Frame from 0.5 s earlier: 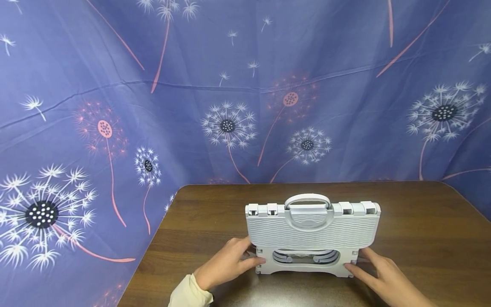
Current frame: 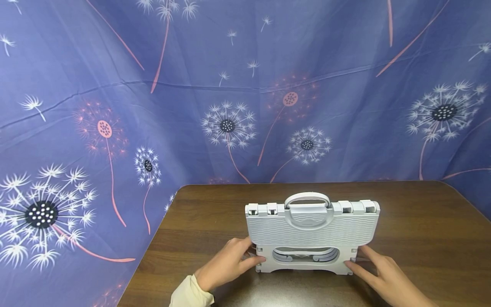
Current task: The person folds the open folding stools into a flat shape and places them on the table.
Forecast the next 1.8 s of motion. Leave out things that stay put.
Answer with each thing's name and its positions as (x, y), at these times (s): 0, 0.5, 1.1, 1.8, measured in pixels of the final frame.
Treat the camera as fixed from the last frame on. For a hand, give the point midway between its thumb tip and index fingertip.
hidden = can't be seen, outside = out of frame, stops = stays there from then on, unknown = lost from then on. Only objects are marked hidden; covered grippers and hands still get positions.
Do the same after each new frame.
right hand: (352, 253) (353, 257) (354, 265) (357, 276)

